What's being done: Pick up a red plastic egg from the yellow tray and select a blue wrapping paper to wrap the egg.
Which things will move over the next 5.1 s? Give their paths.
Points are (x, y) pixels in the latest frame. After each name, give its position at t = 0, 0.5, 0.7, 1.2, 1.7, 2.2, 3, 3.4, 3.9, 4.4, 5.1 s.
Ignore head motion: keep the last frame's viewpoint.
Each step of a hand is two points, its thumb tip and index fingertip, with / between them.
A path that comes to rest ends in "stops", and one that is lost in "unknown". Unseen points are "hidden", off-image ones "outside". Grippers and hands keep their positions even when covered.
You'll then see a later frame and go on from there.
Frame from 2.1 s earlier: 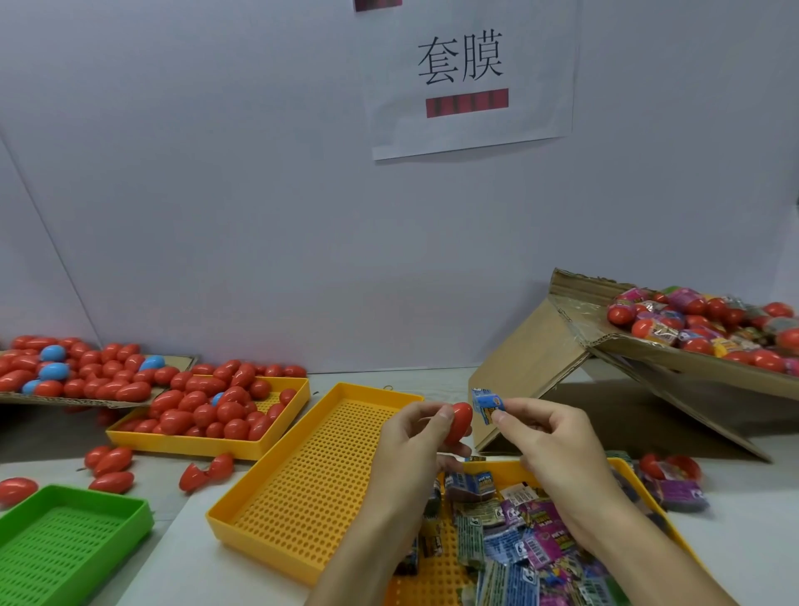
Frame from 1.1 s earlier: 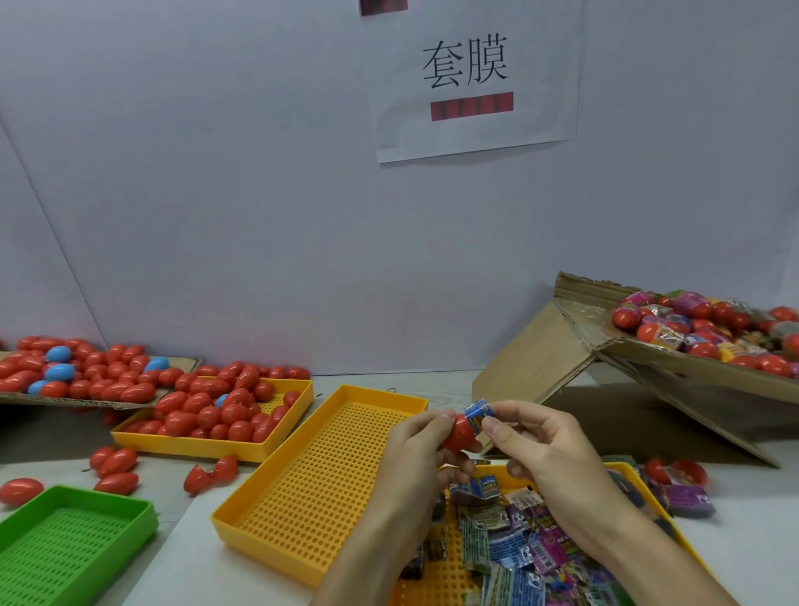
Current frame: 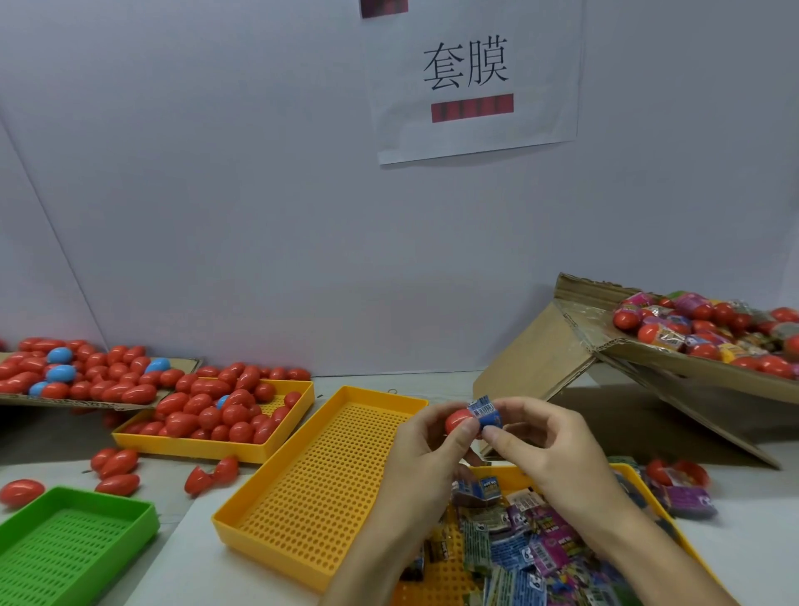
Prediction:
blue wrapper sleeve: (484, 414) (486, 419) (484, 419) (484, 420) (481, 424) (478, 424) (470, 405) (475, 411) (470, 418) (473, 423) (470, 414)
left hand: (478, 421)/(481, 407) (499, 439)/(483, 410) (497, 434)/(483, 406) (495, 435)/(477, 402) (488, 439)/(481, 409) (490, 439)/(482, 403) (481, 417)/(478, 398) (456, 400)/(476, 408) (470, 406)/(495, 418) (460, 404)/(491, 419) (450, 410)/(488, 423)
right hand: (482, 426)/(483, 406) (494, 410)/(489, 407) (494, 412)/(488, 409) (497, 414)/(482, 411) (493, 416)/(477, 410) (494, 418)/(476, 418) (465, 441)/(473, 397) (464, 448)/(473, 399) (460, 453)/(465, 408) (463, 450)/(462, 406) (464, 445)/(466, 403)

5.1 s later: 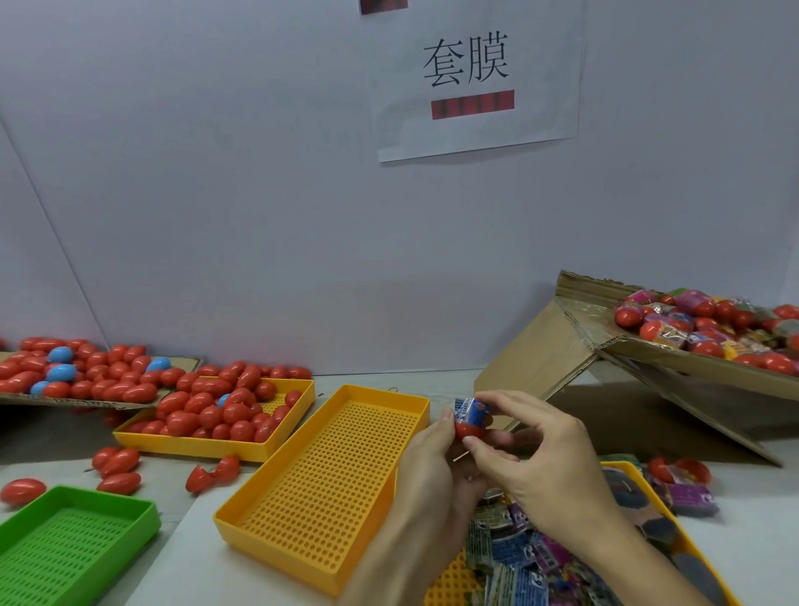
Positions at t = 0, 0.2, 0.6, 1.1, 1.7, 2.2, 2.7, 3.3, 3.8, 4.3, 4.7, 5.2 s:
red plastic egg: (469, 425) (469, 423) (469, 429) (474, 432) (472, 433) (468, 432) (471, 428) (475, 431) (476, 418) (411, 441) (657, 289) hidden
blue wrapper sleeve: (471, 412) (471, 412) (468, 419) (473, 422) (476, 424) (469, 423) (472, 428) (477, 430) (475, 414) hidden hidden hidden
left hand: (451, 408)/(489, 420) (456, 412)/(490, 418) (477, 407)/(494, 431) (480, 410)/(498, 439) (466, 403)/(495, 424) (448, 411)/(487, 427) (449, 408)/(487, 422) (472, 406)/(489, 426) (458, 404)/(498, 418) (421, 424)/(410, 425) (574, 291)/(520, 284) (297, 370)/(304, 365)
right hand: (465, 443)/(467, 401) (467, 439)/(469, 394) (461, 454)/(460, 409) (464, 453)/(464, 420) (461, 448)/(453, 411) (459, 448)/(463, 405) (459, 451)/(461, 410) (458, 452)/(455, 400) (475, 435)/(465, 393) (479, 423)/(470, 391) (478, 433)/(460, 411) (478, 436)/(459, 412)

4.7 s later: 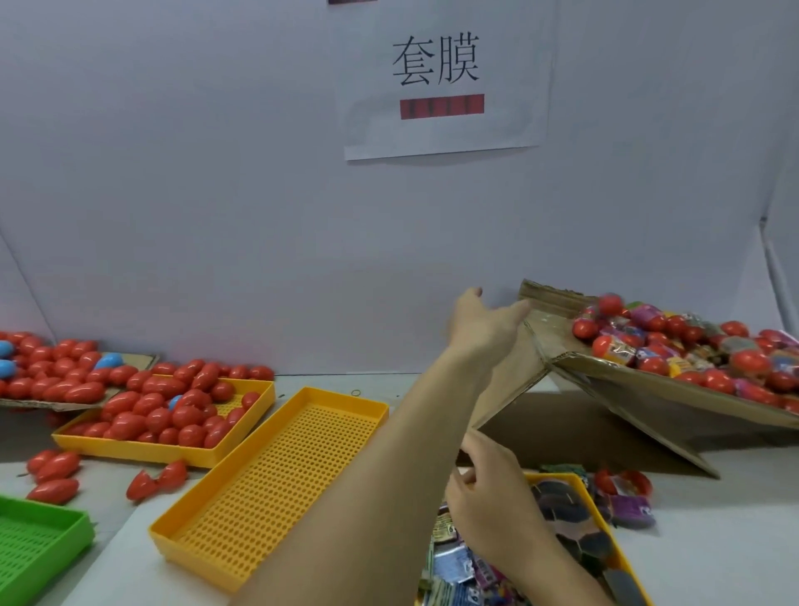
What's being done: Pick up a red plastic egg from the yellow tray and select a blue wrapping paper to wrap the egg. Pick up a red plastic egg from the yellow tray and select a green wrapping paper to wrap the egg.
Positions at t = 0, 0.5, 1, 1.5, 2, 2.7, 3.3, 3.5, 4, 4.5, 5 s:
red plastic egg: hidden hidden hidden (322, 343) (363, 418) (382, 428) (382, 434) (392, 448) (385, 441) (390, 446) (385, 435)
green wrapper sleeve: (419, 559) (419, 559) (419, 559) (419, 559) (419, 559) (433, 499) (444, 453) (446, 454) (436, 449) (443, 446) (448, 430)
left hand: (530, 303)/(481, 292) (253, 372)/(262, 367) (256, 377)/(258, 370) (310, 332)/(336, 345) (395, 406)/(390, 431) (406, 434)/(410, 429) (431, 430)/(421, 436) (450, 442)/(442, 452) (436, 424)/(422, 462) (446, 433)/(437, 464) (438, 429)/(443, 438)
right hand: (428, 444)/(410, 423) (428, 447)/(411, 423) (424, 451)/(406, 429) (430, 446)/(409, 437) (448, 456)/(428, 470) (393, 593)/(398, 556) (454, 430)/(446, 441) (452, 429)/(441, 440) (461, 418)/(438, 433) (452, 434)/(435, 405) (463, 429)/(452, 394)

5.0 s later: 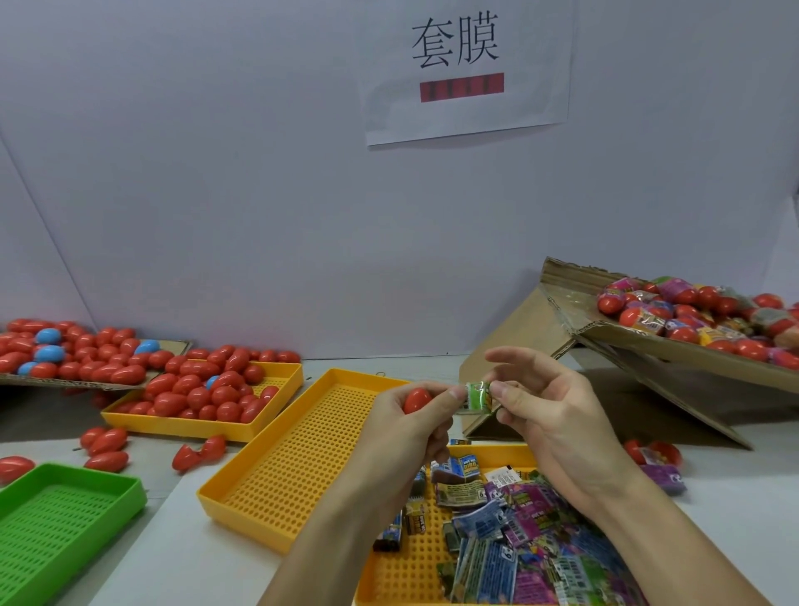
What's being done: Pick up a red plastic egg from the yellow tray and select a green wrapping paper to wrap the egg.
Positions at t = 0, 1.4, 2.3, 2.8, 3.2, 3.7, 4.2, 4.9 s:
red plastic egg: (417, 401) (422, 413) (419, 410) (416, 411) (430, 405) (450, 409) (454, 410) (447, 403)
green wrapper sleeve: (478, 397) (472, 391) (464, 400) (462, 405) (484, 395) (480, 394) (473, 390) (467, 393)
left hand: (469, 394)/(473, 404) (475, 399)/(473, 413) (467, 402)/(467, 420) (458, 403)/(461, 418) (454, 414)/(443, 402) (465, 405)/(459, 400) (469, 408)/(465, 399) (471, 406)/(457, 387)
right hand: (494, 393)/(482, 360) (480, 381)/(458, 397) (479, 392)/(454, 402) (470, 397)/(449, 407) (492, 384)/(482, 382) (489, 384)/(480, 377) (483, 389)/(475, 381) (475, 396)/(469, 388)

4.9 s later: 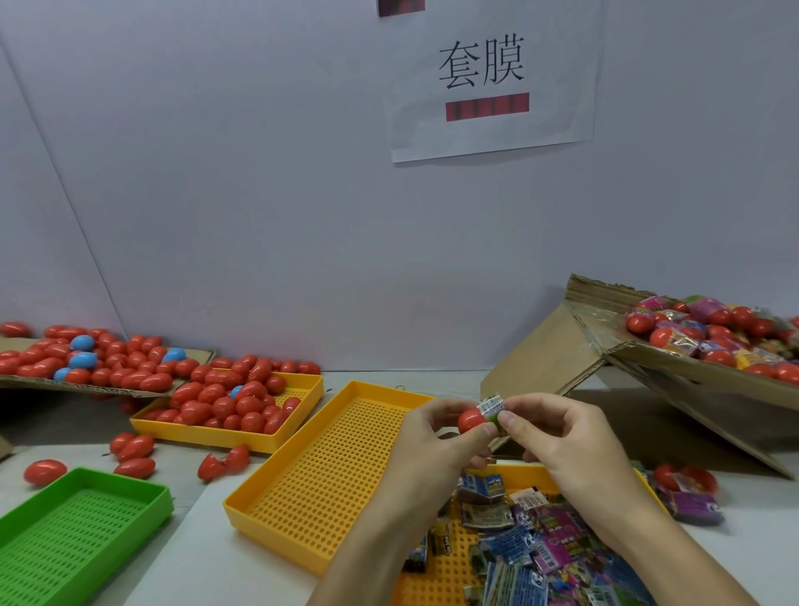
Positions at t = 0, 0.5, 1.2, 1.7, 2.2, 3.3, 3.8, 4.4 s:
green wrapper sleeve: (493, 411) (492, 412) (500, 422) (501, 423) (498, 422) (488, 414) (479, 421) (486, 426)
left hand: (499, 425)/(484, 405) (493, 422)/(481, 402) (509, 435)/(492, 411) (505, 437)/(491, 406) (506, 436)/(497, 406) (481, 408)/(489, 410) (498, 427)/(497, 449) (482, 408)/(498, 423)
right hand: (502, 415)/(497, 407) (499, 409)/(495, 406) (503, 408)/(497, 408) (506, 409)/(500, 406) (501, 409)/(495, 409) (463, 442)/(479, 392) (471, 453)/(472, 403) (462, 448)/(468, 403)

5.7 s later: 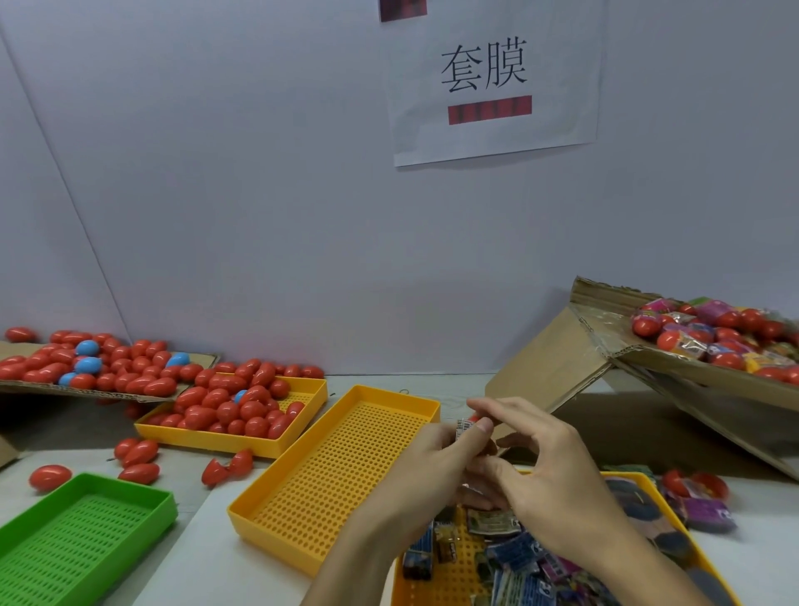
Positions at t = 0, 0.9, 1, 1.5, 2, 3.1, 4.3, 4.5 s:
red plastic egg: (476, 429) (488, 433) (489, 433) (489, 429) (490, 422) (499, 419) (501, 414) (491, 422)
green wrapper sleeve: (469, 430) (491, 424) (491, 424) (490, 420) (490, 411) (498, 409) (498, 405) (492, 414)
left hand: (494, 417)/(506, 457) (492, 401)/(530, 434) (492, 399)/(530, 437) (474, 401)/(518, 427) (473, 398)/(526, 432) (483, 399)/(535, 418) (484, 402)/(535, 421) (477, 399)/(535, 424)
right hand: (471, 454)/(463, 395) (481, 444)/(466, 405) (482, 445)/(469, 407) (481, 444)/(471, 402) (481, 438)/(482, 392) (489, 436)/(488, 391) (493, 431)/(494, 386) (484, 440)/(479, 393)

